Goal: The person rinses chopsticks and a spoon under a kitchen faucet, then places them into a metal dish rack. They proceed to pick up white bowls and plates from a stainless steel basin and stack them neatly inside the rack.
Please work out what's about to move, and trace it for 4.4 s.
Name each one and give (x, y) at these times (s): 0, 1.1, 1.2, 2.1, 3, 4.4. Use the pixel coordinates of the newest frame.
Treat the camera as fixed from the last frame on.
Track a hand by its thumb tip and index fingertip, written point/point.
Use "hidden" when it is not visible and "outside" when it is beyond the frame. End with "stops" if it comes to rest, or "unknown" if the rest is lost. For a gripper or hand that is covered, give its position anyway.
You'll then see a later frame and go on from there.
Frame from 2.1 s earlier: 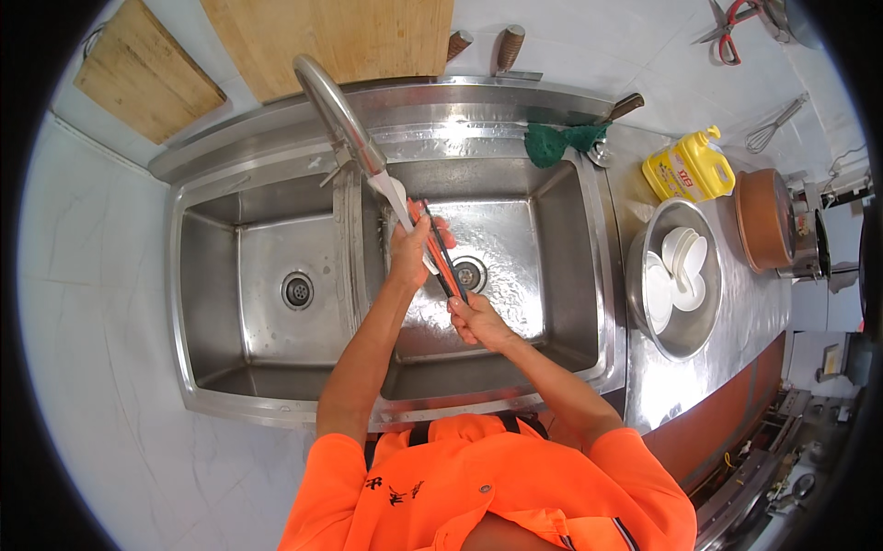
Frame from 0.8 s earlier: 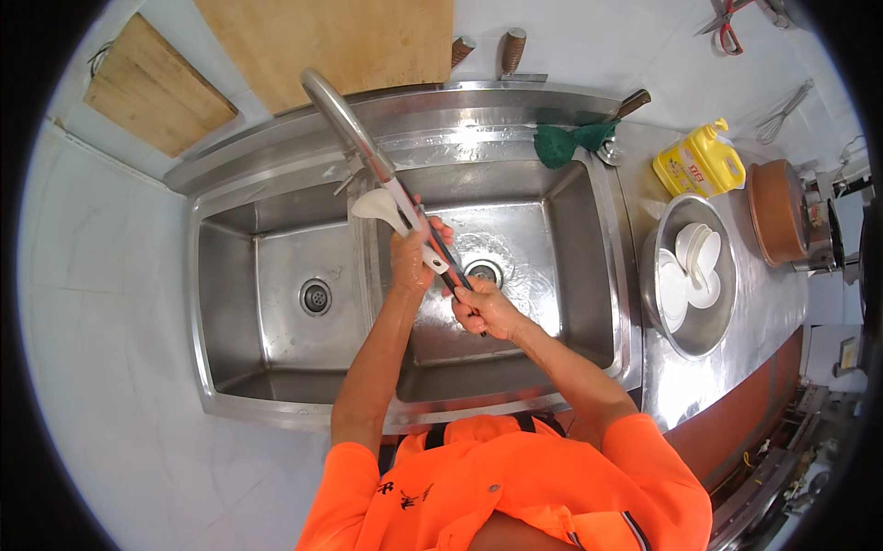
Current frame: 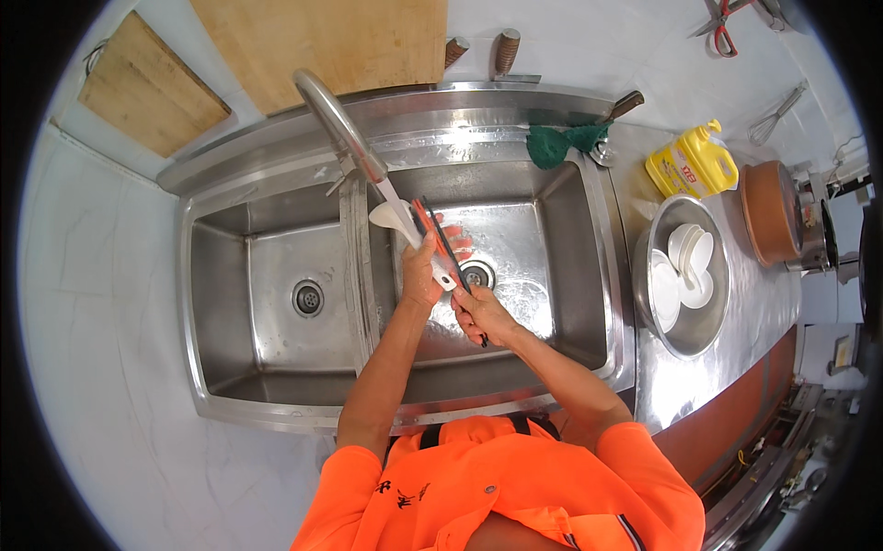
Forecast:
white plastic spoon: (408, 234) (414, 253) (421, 251) (434, 268) (444, 290) (498, 325)
pair of red chopsticks: (446, 255) (456, 262) (458, 263) (458, 275) (464, 295) (520, 329)
black chopsticks: (454, 264) (463, 265) (465, 266) (462, 284) (468, 304) (516, 339)
left hand: (435, 229)/(438, 219) (436, 251)/(445, 245) (445, 256)/(453, 248) (405, 223)/(426, 228) (433, 270)/(423, 271) (391, 294)/(397, 281)
right hand: (455, 289)/(457, 307) (459, 291)/(448, 289) (457, 290)/(451, 287) (449, 316)/(448, 313) (463, 319)/(456, 324) (508, 340)/(503, 345)

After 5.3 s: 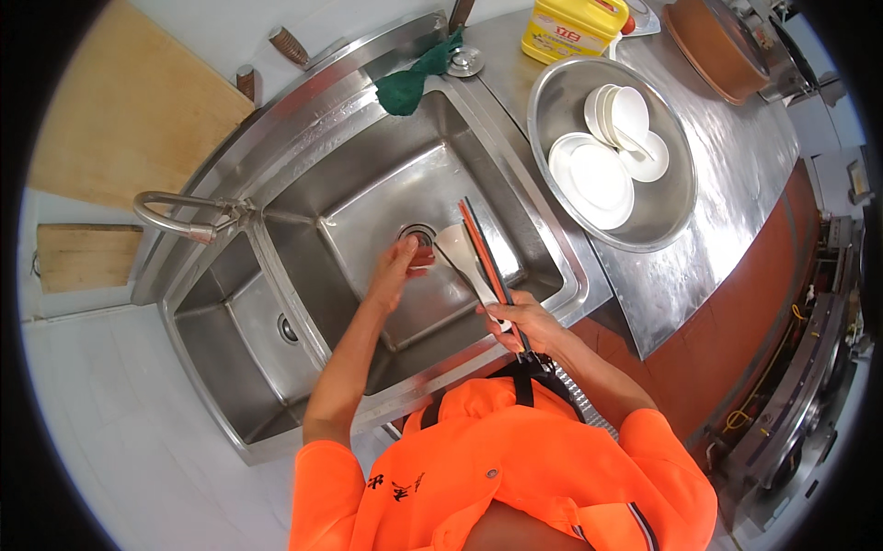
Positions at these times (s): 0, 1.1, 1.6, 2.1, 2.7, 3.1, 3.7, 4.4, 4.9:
white plastic spoon: (466, 262) (334, 258) (361, 253) (361, 239) (572, 325) (700, 351) (783, 220) (809, 89) (793, 66)
pair of red chopsticks: (490, 269) (471, 304) (469, 284) (435, 318) (691, 425) (720, 435) (765, 370) (813, 260) (819, 219)
black chopsticks: (497, 273) (471, 314) (470, 295) (437, 323) (682, 435) (715, 438) (762, 369) (811, 260) (818, 220)
left hand: (416, 242)/(425, 241) (346, 251)/(343, 240) (370, 251)/(368, 257) (367, 234)/(376, 240) (560, 349)/(564, 336) (693, 361)/(702, 344) (780, 229)/(780, 213) (808, 90)/(810, 85) (792, 69)/(791, 63)
right hand: (491, 306)/(482, 312) (493, 343)/(488, 347) (478, 339)/(483, 343) (460, 340)/(472, 331) (662, 454)/(655, 454) (712, 437)/(708, 440) (762, 370)/(762, 369) (810, 261)/(810, 261) (818, 222)/(817, 223)

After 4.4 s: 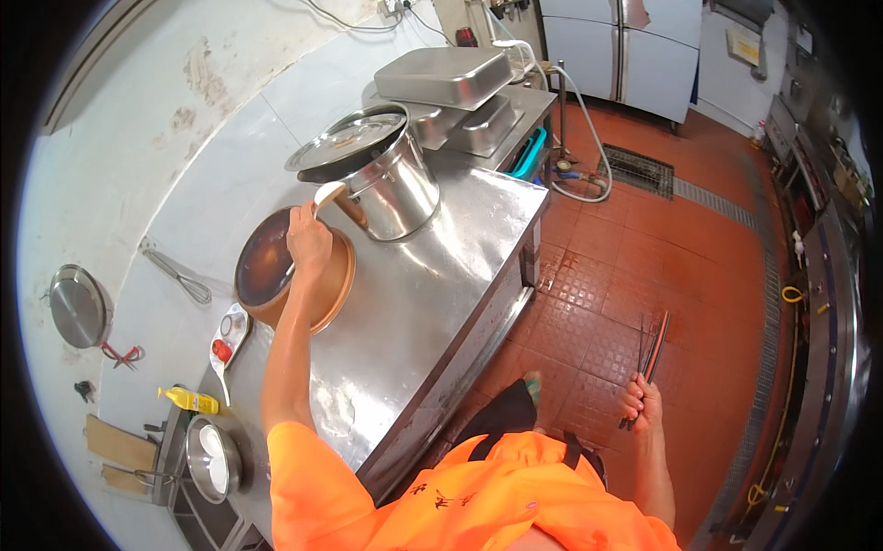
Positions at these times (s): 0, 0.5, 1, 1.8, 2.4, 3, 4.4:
pair of red chopsticks: (651, 365) (652, 261) (602, 186) (513, 327) (495, 410) (455, 331) (463, 541)
black chopsticks: (643, 372) (647, 269) (609, 194) (528, 328) (510, 412) (459, 334) (485, 543)
left hand: (311, 222)/(313, 204) (344, 183)/(340, 172) (450, 211)/(448, 202) (514, 318)/(522, 318) (487, 408)/(496, 404) (440, 347)/(457, 340) (491, 537)/(486, 525)
right hand: (644, 374)/(637, 379) (650, 271)/(645, 277) (607, 206)/(611, 214) (565, 331)/(577, 338) (527, 411)/(526, 410) (493, 309)/(495, 318) (441, 541)/(443, 543)

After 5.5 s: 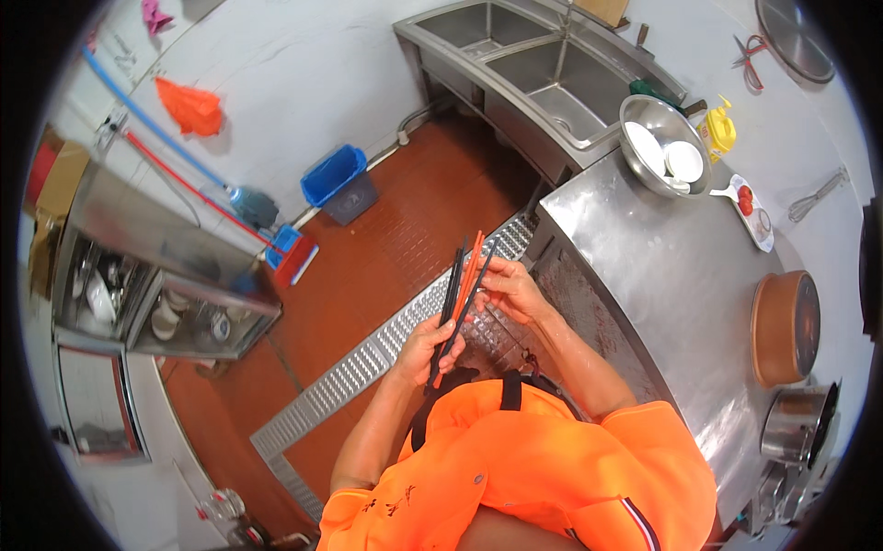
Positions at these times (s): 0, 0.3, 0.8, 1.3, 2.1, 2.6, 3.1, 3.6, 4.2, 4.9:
pair of red chopsticks: (462, 293) (447, 236) (463, 139) (476, 94) (494, 64) (538, 68) (565, 74) (575, 64) (584, 83) (591, 127)
black chopsticks: (450, 310) (441, 257) (454, 154) (471, 108) (492, 85) (536, 87) (573, 95) (550, 138) (575, 121) (579, 157)
left hand: (452, 321)/(466, 319) (438, 263)/(455, 269) (452, 164)/(460, 172) (468, 117)/(469, 123) (490, 85)/(491, 92) (534, 82)/(535, 92) (563, 89)/(561, 99) (573, 81)/(569, 90) (578, 98)/(577, 118) (576, 136)/(571, 157)
right hand: (484, 276)/(467, 265) (470, 225)/(462, 219) (475, 141)/(477, 139) (489, 95)/(490, 97) (512, 74)/(510, 78) (555, 78)/(553, 84) (601, 93)/(600, 96) (596, 147)/(591, 145) (608, 118)/(604, 119) (605, 146)/(601, 150)

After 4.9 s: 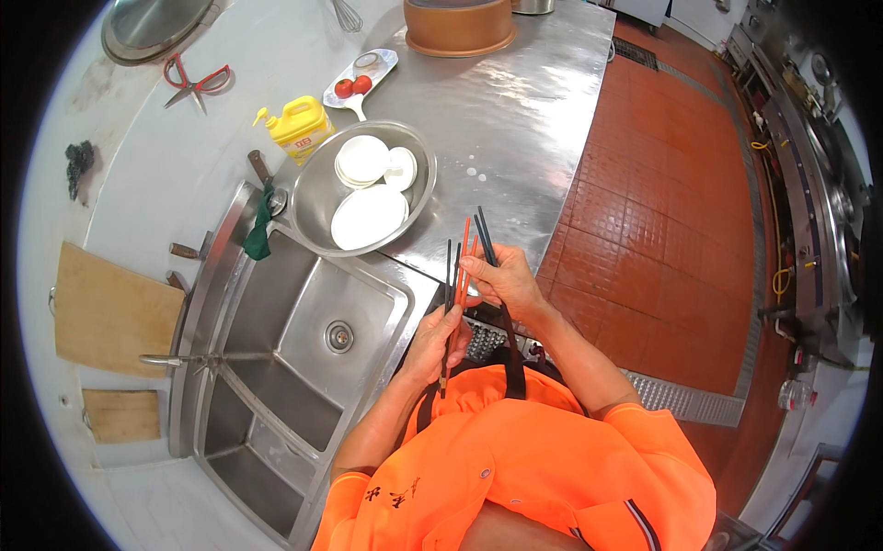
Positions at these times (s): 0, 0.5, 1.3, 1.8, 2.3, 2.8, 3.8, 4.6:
pair of red chopsticks: (459, 287) (488, 289) (412, 287) (304, 216) (337, 201) (352, 215) hidden hidden
black chopsticks: (499, 289) (520, 286) (539, 308) (607, 359) (613, 350) (577, 313) (700, 411) (775, 435)
left hand: (456, 305)/(475, 302) (485, 315)/(503, 329) (434, 303)/(448, 291) (305, 225)/(310, 217) (326, 210)/(323, 197) (451, 278)/(489, 290) (728, 375)/(710, 396) (786, 433)/(778, 428)
right hand: (467, 261)/(466, 265) (494, 254)/(495, 264) (566, 248)/(560, 261) (647, 300)/(639, 308) (661, 299)/(644, 306) (640, 277)/(616, 279) (692, 430)/(680, 423) (769, 440)/(765, 435)

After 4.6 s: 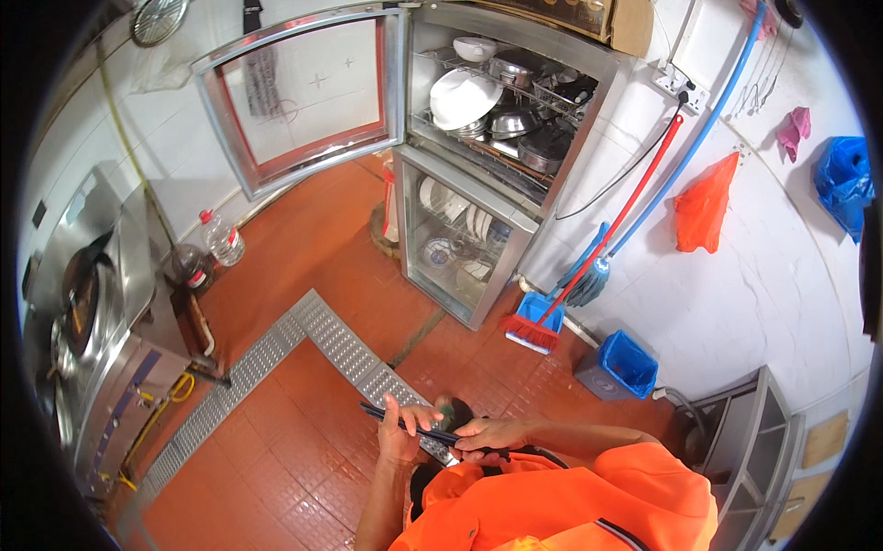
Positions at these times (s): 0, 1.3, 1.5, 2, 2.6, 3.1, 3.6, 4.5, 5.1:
black chopsticks: (425, 431) (587, 98) (588, 100) hidden hidden hidden hidden hidden hidden
left hand: (381, 397)/(407, 430) (449, 199)/(453, 215) (440, 202)/(443, 218) (436, 209)/(440, 222) (436, 215)/(441, 227) (433, 213)/(439, 226) (437, 130)/(444, 127) (508, 59)/(509, 49) (501, 56)/(503, 49)
right hand: (455, 446)/(459, 457) (591, 120)/(594, 116) (593, 109)/(600, 109) (592, 99)/(604, 97) (568, 82)/(578, 83) (568, 78)/(577, 74) (512, 75)/(528, 56) stops

